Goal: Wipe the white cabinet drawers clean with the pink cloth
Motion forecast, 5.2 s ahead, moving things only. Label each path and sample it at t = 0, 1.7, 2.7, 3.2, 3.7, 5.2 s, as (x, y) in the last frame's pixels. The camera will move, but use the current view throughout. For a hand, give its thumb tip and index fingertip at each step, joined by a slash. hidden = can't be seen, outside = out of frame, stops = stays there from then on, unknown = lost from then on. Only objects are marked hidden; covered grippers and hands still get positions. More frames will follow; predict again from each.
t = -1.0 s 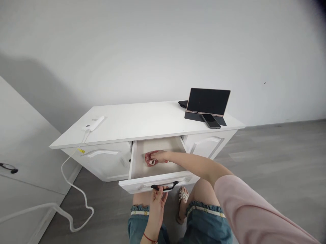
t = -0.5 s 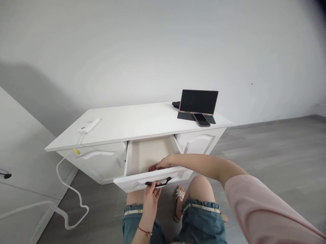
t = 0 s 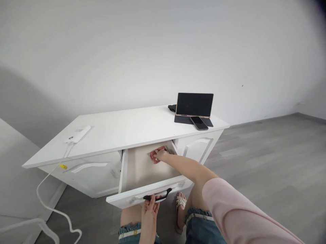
pink cloth: (157, 155) (169, 171) (156, 180) (111, 197) (150, 194) (134, 211)
left hand: (155, 196)/(152, 200) (156, 197)/(153, 198) (155, 200)/(152, 204) (150, 202)/(150, 198) (158, 198)/(155, 195) (126, 231)/(121, 235)
right hand: (157, 161)/(153, 156) (173, 169)/(169, 164) (156, 196)/(155, 176) (116, 209)/(109, 197) (148, 206)/(148, 201) (135, 208)/(138, 204)

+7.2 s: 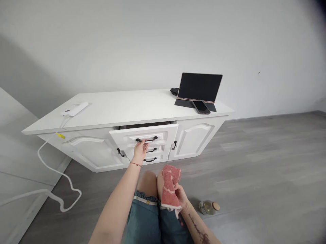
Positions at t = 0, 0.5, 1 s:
pink cloth: (171, 186) (180, 185) (189, 184)
left hand: (144, 140)/(141, 142) (144, 134)/(142, 137) (148, 153)/(145, 153)

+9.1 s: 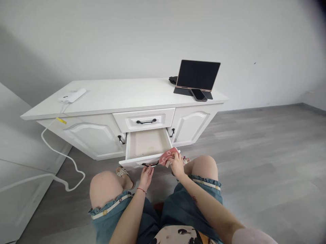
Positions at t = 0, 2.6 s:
pink cloth: (168, 157) (191, 138)
white drawer with black handle: (150, 161) (148, 147)
left hand: (150, 167)/(147, 167) (147, 151)/(145, 150)
right hand: (171, 161)/(166, 160) (192, 139)/(191, 135)

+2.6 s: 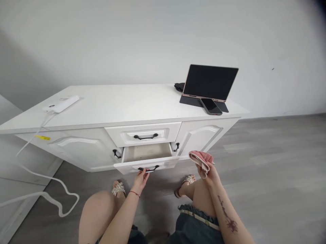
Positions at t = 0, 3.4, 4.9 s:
pink cloth: (201, 161) (141, 186) (159, 182)
white drawer with black handle: (148, 165) (146, 152) (146, 152)
left hand: (145, 170)/(143, 169) (145, 183)/(143, 179) (158, 169)/(155, 161)
right hand: (202, 162)/(200, 157) (193, 178)/(192, 175) (159, 169)/(158, 162)

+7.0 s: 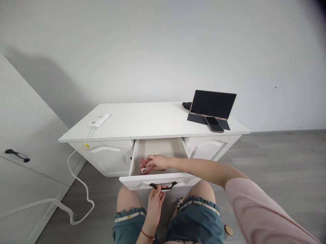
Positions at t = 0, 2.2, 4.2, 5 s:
pink cloth: (146, 165) (158, 171) hidden (178, 171)
right hand: (152, 170)/(146, 168) (158, 173)/(156, 172) unknown

